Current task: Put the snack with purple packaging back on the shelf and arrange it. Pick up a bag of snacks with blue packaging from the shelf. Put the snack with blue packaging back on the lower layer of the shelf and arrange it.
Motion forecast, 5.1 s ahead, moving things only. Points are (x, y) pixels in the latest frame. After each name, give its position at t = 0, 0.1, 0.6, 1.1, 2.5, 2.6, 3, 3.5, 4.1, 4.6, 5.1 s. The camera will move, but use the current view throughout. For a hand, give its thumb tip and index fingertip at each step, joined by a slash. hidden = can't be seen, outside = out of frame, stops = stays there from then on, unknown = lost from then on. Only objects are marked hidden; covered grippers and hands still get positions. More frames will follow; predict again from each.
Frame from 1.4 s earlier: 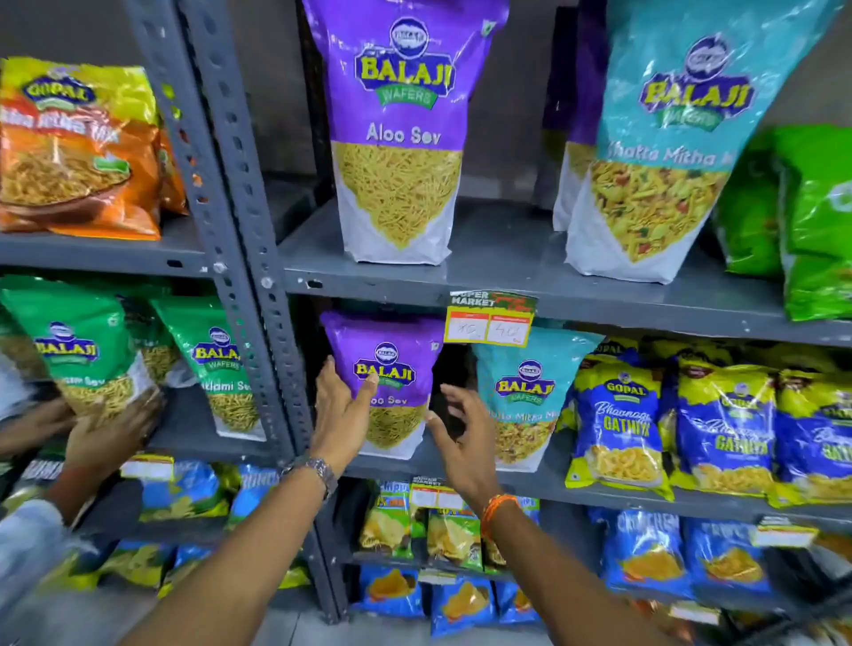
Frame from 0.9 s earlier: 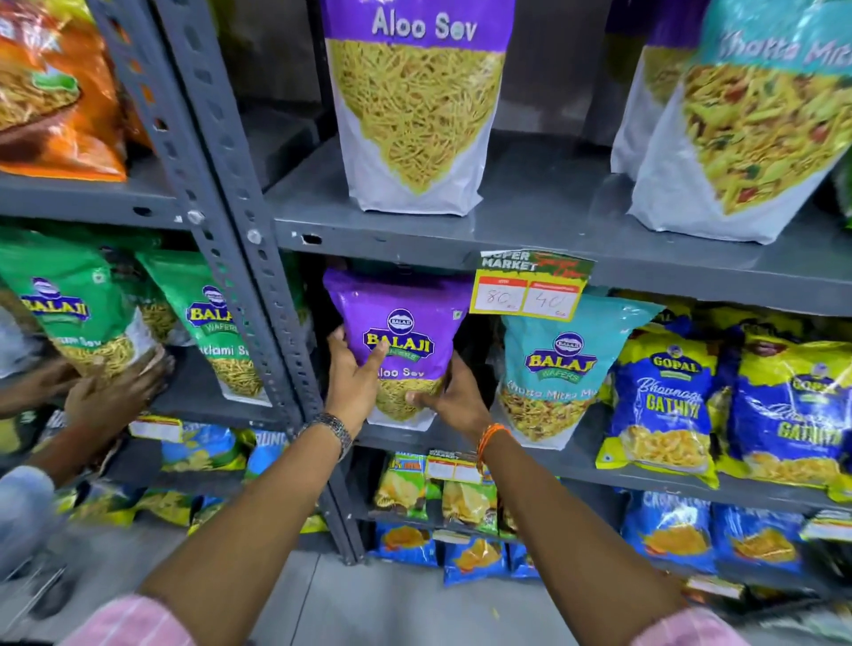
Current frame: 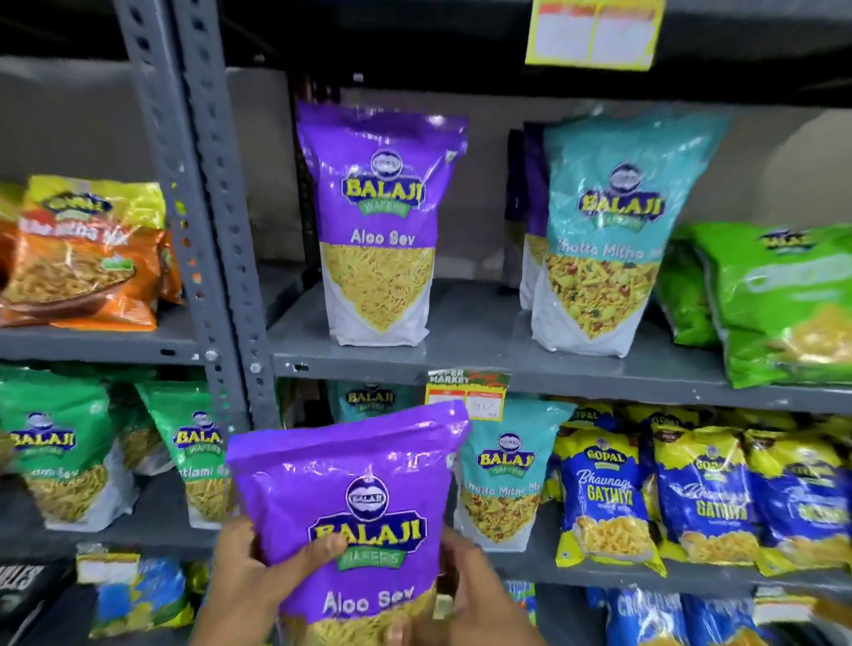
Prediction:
purple Balaji Aloo Sev snack bag: (354, 566) (373, 523) (474, 273) (480, 248) stops
teal-blue Balaji Khatta Mitha Mix snack bag: (611, 237) (611, 237) (611, 237) (611, 237) (599, 240) (609, 243) (667, 244) (569, 421) (382, 509) (374, 457) (374, 456)
left hand: (340, 571)/(322, 513) (360, 521)/(342, 461) (475, 224)/(450, 216) (489, 194)/(451, 242) (596, 317)/(548, 284) (605, 320)/(555, 284) (669, 344)/(584, 292) (538, 537)/(478, 447) (375, 586)/(337, 541) (359, 528)/(330, 497) (370, 531)/(334, 484)
right hand: (412, 625)/(393, 596) (439, 615)/(422, 544) (518, 328)/(524, 281) (515, 289)/(505, 263) (632, 268)/(628, 254) (640, 270)/(637, 255) (713, 282)/(699, 258) (584, 506)/(594, 445) (401, 550)/(418, 498) (384, 490)/(402, 457) (390, 501)/(414, 457)

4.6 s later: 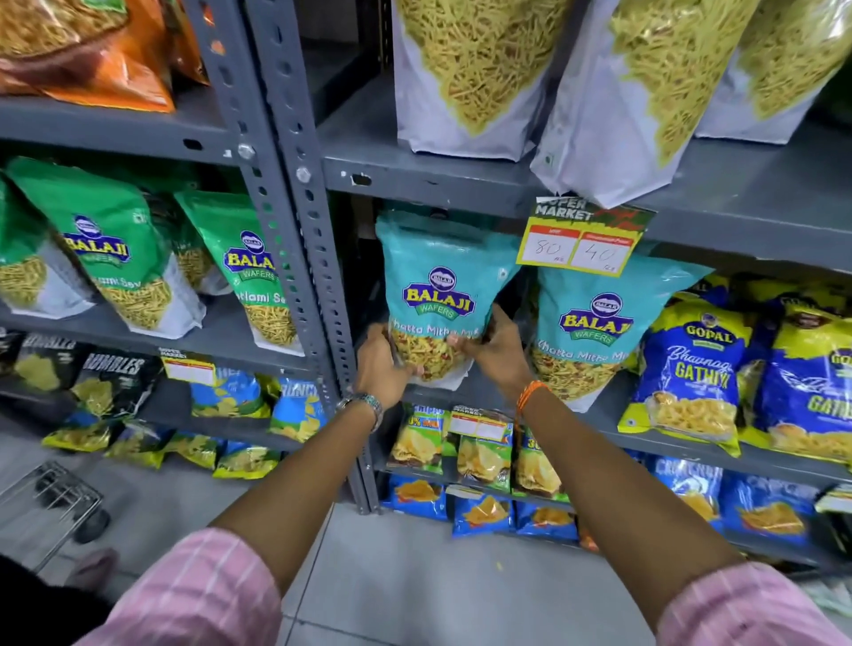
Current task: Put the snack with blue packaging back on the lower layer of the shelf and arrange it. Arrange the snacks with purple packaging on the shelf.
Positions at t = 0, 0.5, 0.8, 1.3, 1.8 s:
purple Balaji Aloo Sev snack bag: (650, 67) (650, 67) (650, 67) (612, 28) (739, 10)
teal-blue Balaji Khatta Mitha Mix snack bag: (438, 304) (438, 303) (447, 283) stops
left hand: (419, 371)/(389, 338) (431, 376)/(394, 326) (461, 389)/(431, 336) (658, 142)/(589, 60) (781, 101)/(739, 38)
right hand: (448, 339)/(469, 308) (454, 351)/(483, 309) (548, 376)/(586, 353) (734, 42)/outside outside

